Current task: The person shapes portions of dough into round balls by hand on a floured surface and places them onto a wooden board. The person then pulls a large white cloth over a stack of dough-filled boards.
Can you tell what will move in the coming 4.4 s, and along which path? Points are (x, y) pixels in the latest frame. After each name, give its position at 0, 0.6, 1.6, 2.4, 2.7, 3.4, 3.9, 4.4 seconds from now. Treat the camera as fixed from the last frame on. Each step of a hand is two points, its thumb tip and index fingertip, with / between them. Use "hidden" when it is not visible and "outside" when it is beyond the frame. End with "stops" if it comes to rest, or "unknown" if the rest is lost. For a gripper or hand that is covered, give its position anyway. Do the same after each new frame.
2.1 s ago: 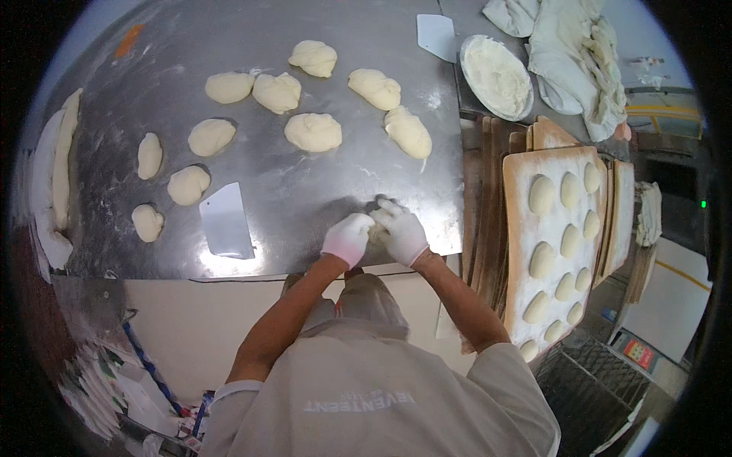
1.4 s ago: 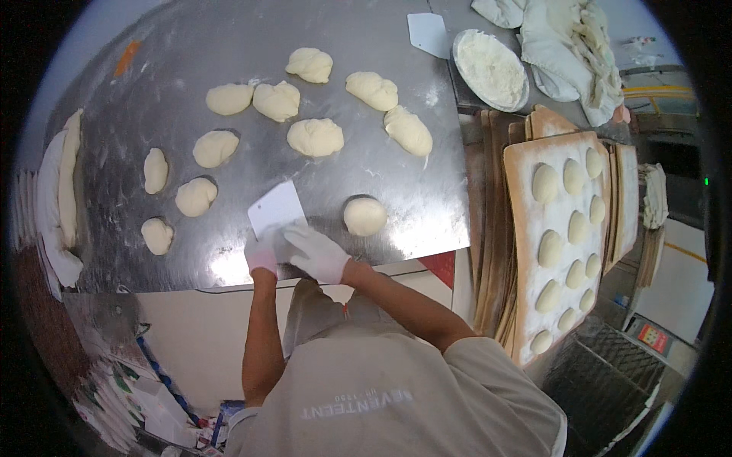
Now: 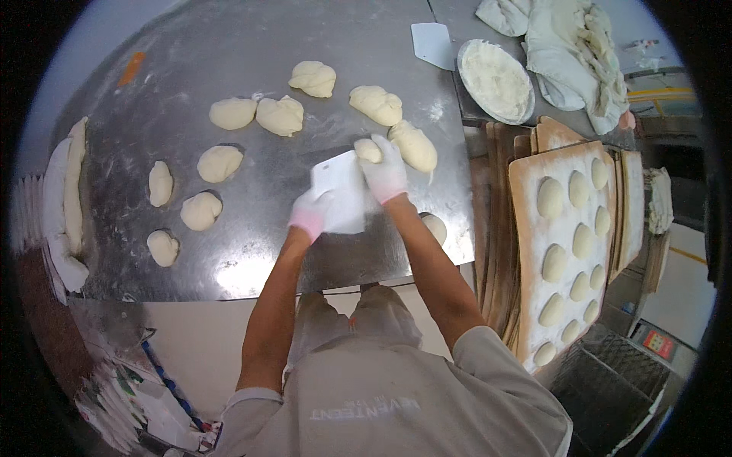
white plastic dough scraper: (339, 192) (238, 242) stops
dough portion: (371, 152) (323, 186) (306, 210) (338, 221) (345, 220) (357, 224) stops
left hand: (312, 197)/(315, 194) (261, 211)/(251, 194) (288, 219)/(289, 211) (319, 226)/(319, 213) (322, 226)/(323, 217) (338, 227)/(343, 220) (346, 224)/(343, 216) (258, 249)/(241, 237)
right hand: (348, 159)/(369, 137) (313, 179)/(312, 170) (288, 220)/(290, 188) (313, 218)/(310, 190) (319, 224)/(320, 200) (333, 225)/(330, 196) (343, 222)/(341, 201) (337, 243)/(330, 233)

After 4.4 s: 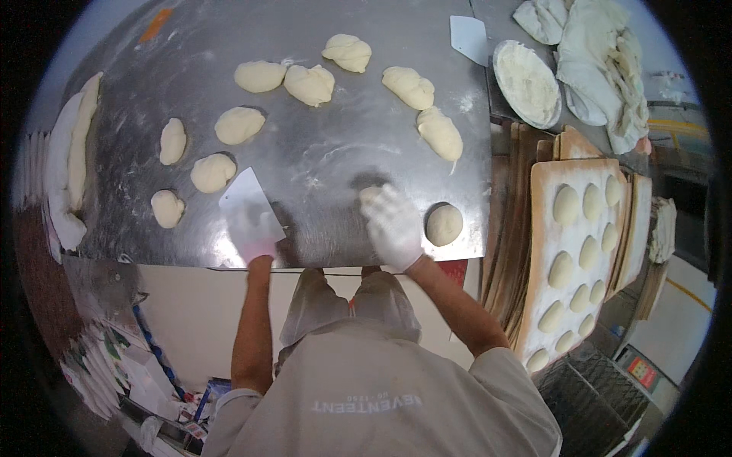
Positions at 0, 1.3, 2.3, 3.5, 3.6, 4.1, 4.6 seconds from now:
white plastic dough scraper: (250, 209) (332, 194) (257, 222) (236, 221) (235, 220) stops
dough portion: (377, 205) (389, 226) stops
dough portion: (439, 134) (439, 134) (439, 134) (397, 162) (409, 166) (310, 236) (299, 211)
left hand: (269, 217)/(252, 203) (310, 188)/(310, 183) (237, 208)/(236, 203) (208, 226)/(201, 229) (204, 232)/(197, 227) (286, 224)/(280, 192) (278, 221)/(275, 197)
right hand: (355, 219)/(349, 209) (382, 215)/(383, 202) (465, 105)/(472, 92) (376, 167)/(387, 145) (389, 155)/(394, 144) (296, 244)/(299, 227) (287, 213)/(286, 184)

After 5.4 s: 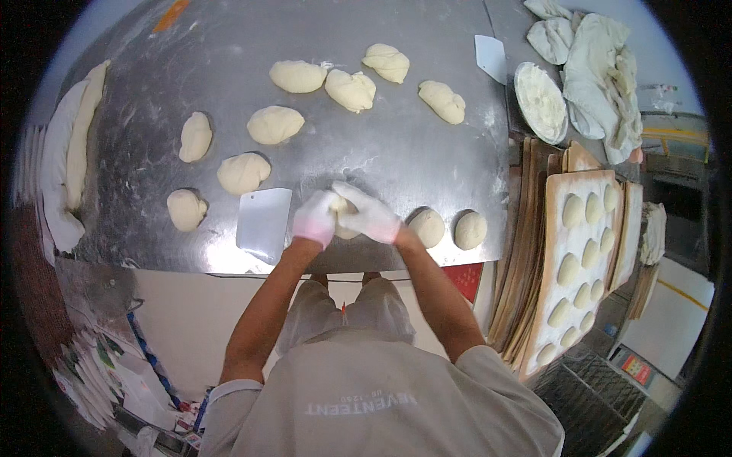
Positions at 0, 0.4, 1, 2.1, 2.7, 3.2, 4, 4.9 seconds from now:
white plastic dough scraper: (264, 224) (264, 224) (264, 224) (264, 224) (264, 224) (264, 224) (266, 223) (334, 203)
dough portion: (343, 215) (342, 209) (350, 212) (346, 206) (356, 211) (354, 212) (370, 211) (368, 222)
left hand: (322, 212)/(321, 201) (323, 205)/(320, 195) (338, 219)/(334, 204) (324, 202)/(324, 193) (338, 208)/(340, 201) (343, 212)/(338, 204) (280, 227)/(264, 212) (303, 217)/(297, 209)
right hand: (328, 208)/(330, 180) (321, 211)/(320, 180) (332, 219)/(328, 191) (324, 201)/(318, 179) (331, 210)/(327, 179) (341, 212)/(339, 183) (350, 234)/(344, 226) (358, 220)/(370, 196)

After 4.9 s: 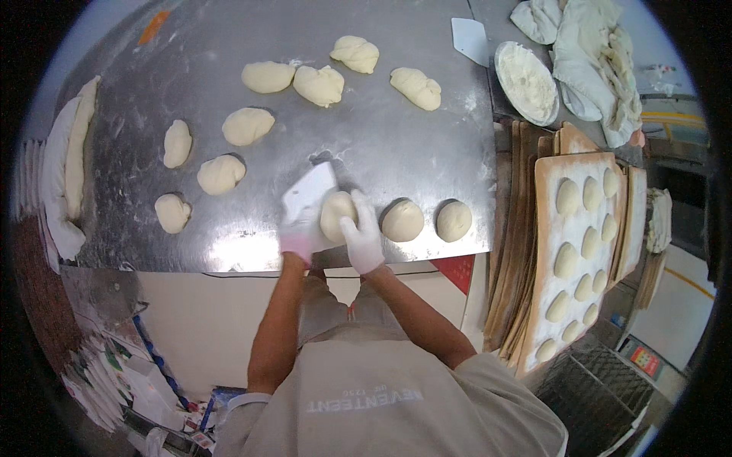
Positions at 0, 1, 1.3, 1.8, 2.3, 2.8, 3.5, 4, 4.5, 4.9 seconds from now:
white plastic dough scraper: (310, 199) (253, 193) (233, 205) (217, 210) stops
dough portion: (339, 216) (457, 151) stops
dough portion: (221, 174) (253, 166) (314, 168) (292, 218) (283, 204) (292, 199) (308, 199) (322, 201) (320, 196) (323, 193)
left hand: (278, 214)/(274, 206) (213, 198)/(214, 197) (217, 211)/(211, 200) (285, 218)/(283, 191) (275, 211)/(272, 190) (278, 201)/(277, 184) (297, 209)/(291, 191) (306, 201)/(303, 193) (309, 200)/(306, 187) (310, 193)/(306, 185)
right hand: (328, 215)/(340, 189) (288, 169)/(310, 133) (299, 163)/(305, 153) (289, 221)/(287, 197) (278, 220)/(274, 190) (286, 192)/(286, 167) (295, 203)/(293, 175) (304, 204)/(303, 182) (310, 191)/(308, 169) (313, 195)/(312, 170)

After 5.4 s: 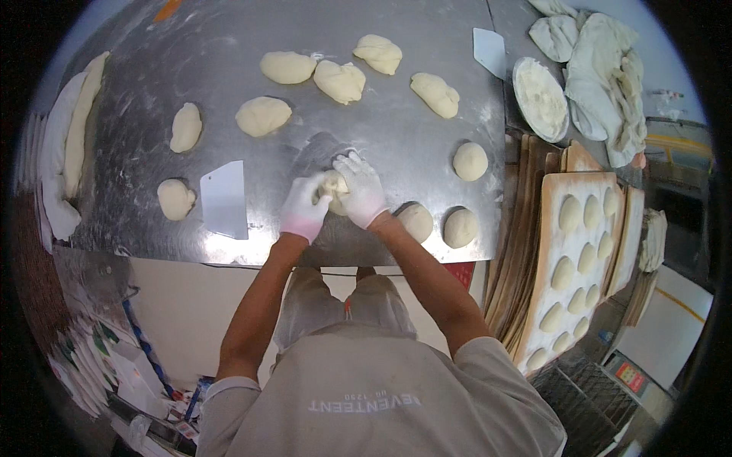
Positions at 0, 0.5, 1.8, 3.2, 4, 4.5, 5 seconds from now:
white plastic dough scraper: (224, 200) (224, 200) (263, 220) (310, 158) (237, 172) stops
dough portion: (334, 191) (338, 190) (427, 166) stops
dough portion: (263, 115) (263, 115) (263, 115) (341, 134) (336, 196) (317, 203) (314, 220)
left hand: (310, 190)/(310, 179) (315, 195)/(316, 184) (243, 227)/(245, 219) (276, 161)/(276, 161) (312, 194)/(311, 171) (310, 191)/(303, 170) (298, 225)/(294, 204)
right hand: (316, 188)/(311, 164) (326, 191)/(325, 163) (296, 229)/(296, 201) (320, 136)/(339, 112) (318, 182)/(317, 167) (306, 198)/(302, 186) (301, 214)/(295, 196)

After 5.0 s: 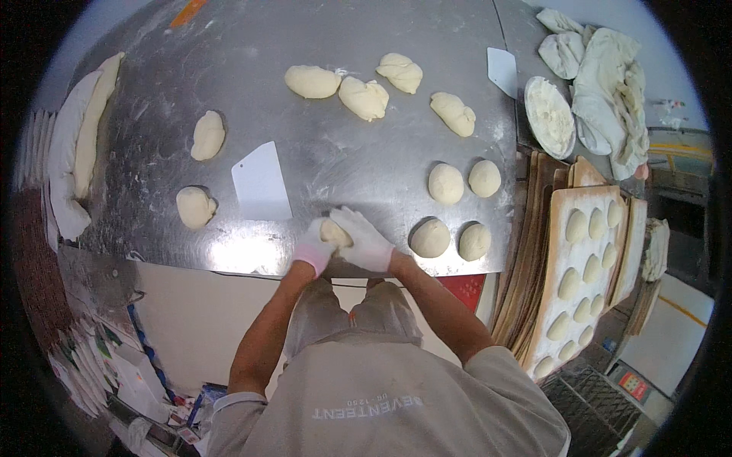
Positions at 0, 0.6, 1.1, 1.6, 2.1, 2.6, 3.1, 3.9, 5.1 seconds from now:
white plastic dough scraper: (261, 184) (261, 184) (261, 184) (261, 184) (261, 184) (261, 184) (261, 184) (261, 184) (281, 226)
dough portion: (335, 233) (335, 213) (334, 212) (351, 221) (355, 219) (368, 229) (342, 208) (358, 220) (363, 214)
left hand: (323, 238)/(317, 217) (315, 215)/(314, 194) (317, 213)/(313, 200) (331, 217)/(330, 203) (345, 225)/(342, 215) (354, 229)/(351, 217) (317, 208)/(318, 197) (342, 218)/(341, 211) (280, 231)/(279, 218)
right hand: (325, 227)/(319, 209) (320, 207)/(321, 176) (316, 215)/(317, 186) (332, 221)/(333, 189) (338, 224)/(335, 195) (348, 233)/(345, 206) (326, 210)/(322, 182) (340, 212)/(337, 188) (349, 210)/(353, 184)

